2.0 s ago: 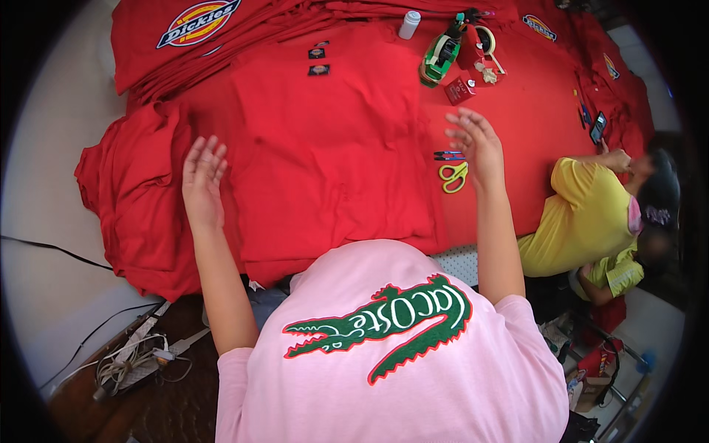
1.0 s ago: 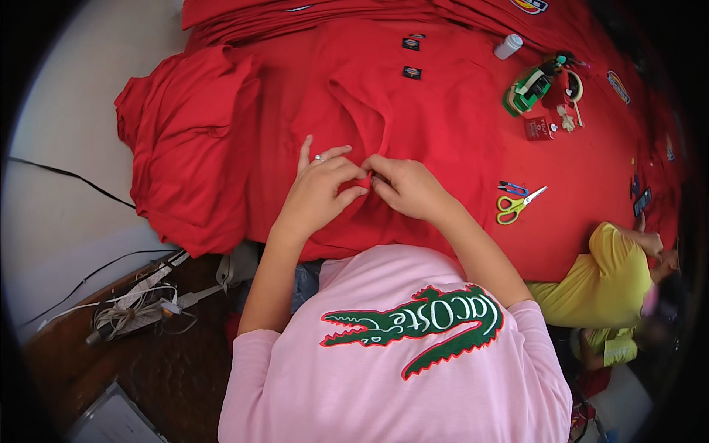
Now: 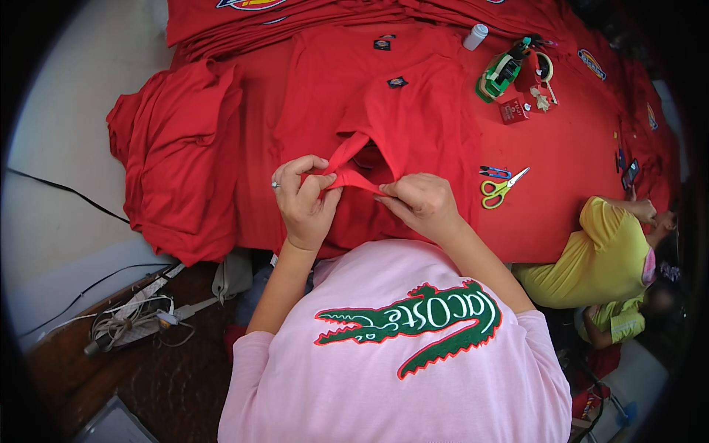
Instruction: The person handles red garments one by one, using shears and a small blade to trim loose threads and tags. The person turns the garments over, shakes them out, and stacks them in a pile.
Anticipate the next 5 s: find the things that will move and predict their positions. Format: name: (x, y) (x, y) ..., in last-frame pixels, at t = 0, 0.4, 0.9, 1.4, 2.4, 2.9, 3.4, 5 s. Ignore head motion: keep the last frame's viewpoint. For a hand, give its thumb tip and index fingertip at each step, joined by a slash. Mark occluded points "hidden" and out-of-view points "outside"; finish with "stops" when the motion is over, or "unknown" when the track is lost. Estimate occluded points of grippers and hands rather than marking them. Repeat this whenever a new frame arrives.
red sleeveless Dickies shirt: (401, 150) (399, 137) (398, 130) (400, 156) (378, 140) (365, 158) (373, 163) (391, 116)
blue thread snips: (495, 173) (495, 173) (495, 173) (495, 173) (505, 164) (429, 186) (442, 215) hidden
left hand: (335, 182)/(330, 183) (333, 183)/(329, 177) (333, 197)/(330, 195) (321, 189)/(316, 189) (427, 188)/(434, 170) (391, 210)/(389, 198) (383, 216)/(385, 218) (285, 103)/(282, 82)
right hand: (383, 200)/(388, 192) (384, 167)/(381, 154) (351, 170)/(348, 165) (530, 144)/(531, 138) (497, 166)/(494, 161) (404, 197)/(398, 189) (419, 211)/(420, 202) (499, 112)/(501, 100)

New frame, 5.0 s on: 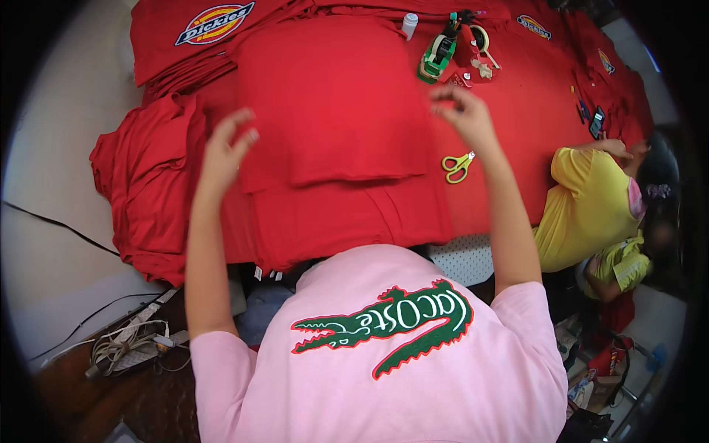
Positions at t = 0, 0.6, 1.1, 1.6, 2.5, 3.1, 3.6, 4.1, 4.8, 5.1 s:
red sleeveless Dickies shirt: (338, 111) (330, 114) (329, 132) (323, 111) (325, 97) (337, 100) (333, 98) (347, 79) (322, 87) (332, 65)
yellow-handled scissors: (461, 165) (461, 165) (461, 165) (461, 165) (461, 165) (461, 165) (476, 168) (485, 135) (378, 163) (375, 108)
blue thread snips: hidden (430, 173) (451, 196) (454, 174) (457, 132) stops
left hand: (243, 117)/(239, 100) (248, 197)/(246, 179) (241, 225)/(244, 217) (224, 181)/(223, 174) (319, 128)/(315, 118) (265, 140)/(260, 136) (265, 142)/(261, 131) (287, 77)/(293, 71) (311, 156)/(307, 133) (343, 136)/(336, 95)
right hand: (438, 85)/(439, 74) (425, 174)/(425, 165) (445, 198)/(446, 194) (452, 134)/(452, 133) (373, 105)/(373, 103) (480, 149)/(486, 142) (471, 187)/(484, 189) (488, 149)/(479, 156) (398, 187)/(399, 178) (368, 138)/(382, 118)

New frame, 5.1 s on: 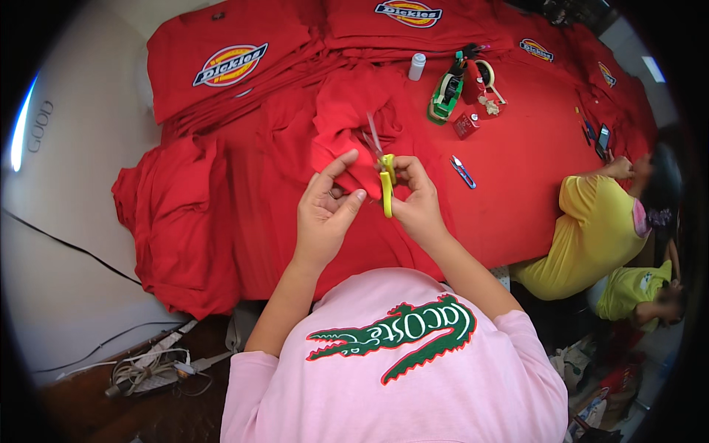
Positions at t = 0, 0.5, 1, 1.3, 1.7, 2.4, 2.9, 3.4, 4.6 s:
red sleeveless Dickies shirt: (343, 124) (348, 124) (355, 120) (352, 119) (358, 117) (355, 117) (358, 114) (356, 115) (359, 120)
yellow-handled scissors: (384, 169) (404, 193) (418, 205) (413, 207) (415, 203) (416, 205) (415, 201) stops
left hand: (357, 192)/(348, 153) (339, 184)/(335, 174) (372, 187)/(362, 148) (372, 185)/(355, 132) (384, 189)/(363, 128) (393, 192)/(371, 133) (394, 193)/(376, 137) (385, 184)/(365, 133) (390, 188)/(369, 139)
right hand: (380, 190)/(391, 171) (416, 218)/(424, 210) (434, 234)/(444, 216) (428, 236)/(437, 216) (425, 233)/(437, 214) (420, 233)/(435, 228) (420, 231)/(435, 219) (420, 231)/(434, 224) (419, 227)/(427, 220)

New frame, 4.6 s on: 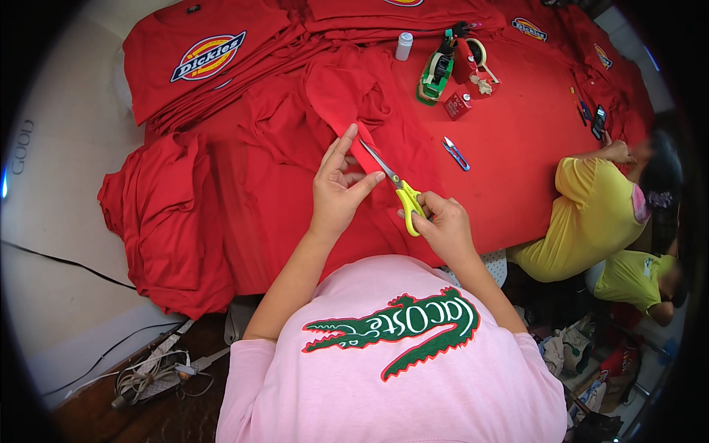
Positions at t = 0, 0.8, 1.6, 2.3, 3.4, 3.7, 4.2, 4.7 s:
red sleeveless Dickies shirt: (341, 105) (343, 106) (342, 109) (360, 157) (299, 176) (345, 159) (338, 150) (303, 69)
yellow-handled scissors: (400, 186) (398, 185) (409, 174) (481, 196) stops
left hand: (378, 175)/(354, 125) (367, 161)/(339, 122) (366, 172)/(345, 124) (347, 217)/(346, 206) (366, 204)/(353, 171) (343, 265)/(361, 218) (197, 257)/(207, 234) (167, 366)/(84, 260)
right hand: (410, 214)/(419, 207) (404, 213)/(415, 209) (420, 202)/(423, 200) (487, 208)/(491, 212) (391, 218)/(345, 239) (421, 136)/(400, 125) (481, 147)/(508, 129) unknown

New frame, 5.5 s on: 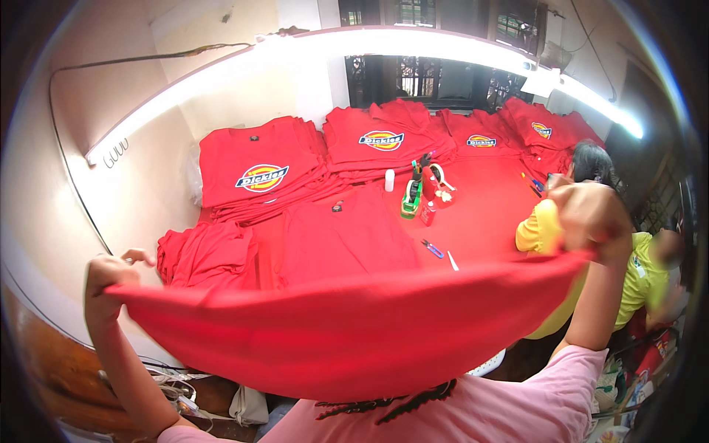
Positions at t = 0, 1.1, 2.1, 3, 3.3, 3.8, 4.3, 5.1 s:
red sleeveless Dickies shirt: (349, 332) (350, 294) (348, 285) (343, 289) (347, 291) (365, 281) (271, 287) (356, 297)
left hand: (140, 285)/(128, 299) (307, 412)/(296, 401) (316, 283)/(302, 263) (301, 289)/(296, 273) (288, 360)/(282, 360) (331, 326)/(328, 324) (288, 241)/(292, 241) (302, 295)/(282, 288)
right hand: (581, 267)/(582, 254) (455, 361)/(455, 358) (379, 259)/(382, 238) (367, 267)/(368, 246) (402, 317)/(397, 296) (317, 293)/(323, 282) (361, 344)/(339, 334) (405, 260)/(407, 266)

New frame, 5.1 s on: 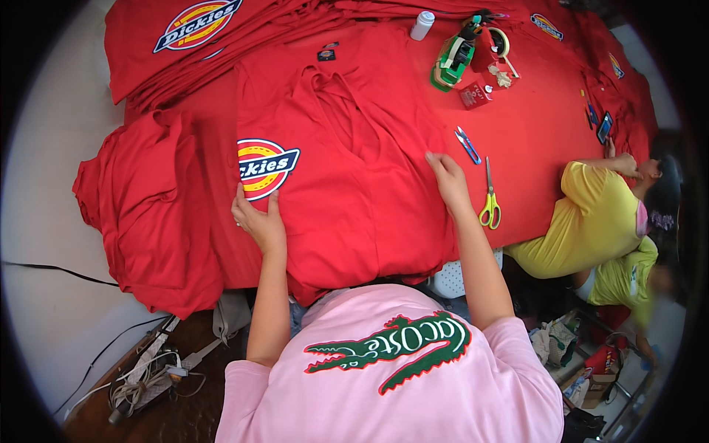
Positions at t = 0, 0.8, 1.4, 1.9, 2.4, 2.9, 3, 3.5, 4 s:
red sleeveless Dickies shirt: (349, 188) (340, 171) (351, 172) (345, 184) (342, 163) (342, 151) (341, 153) (349, 148) (340, 151)
blue thread snips: (468, 145) (468, 145) (468, 145) (468, 145) (468, 145) (468, 145) (468, 145) (468, 145) (438, 176)
left hand: (272, 193)/(242, 186) (304, 91)/(296, 84) (302, 79)/(291, 75) (225, 118)/(216, 113) (283, 134)/(275, 107) (305, 266)/(298, 263) (315, 268)/(307, 270) (333, 230)/(332, 233) (339, 222)/(340, 216)
right hand: (429, 155)/(427, 160) (371, 57)/(381, 62) (382, 52)/(388, 56) (451, 134)/(452, 137) (408, 155)/(410, 134) (388, 247)/(386, 240) (383, 246)/(382, 239) (453, 157)/(462, 143) (441, 171)/(440, 165)

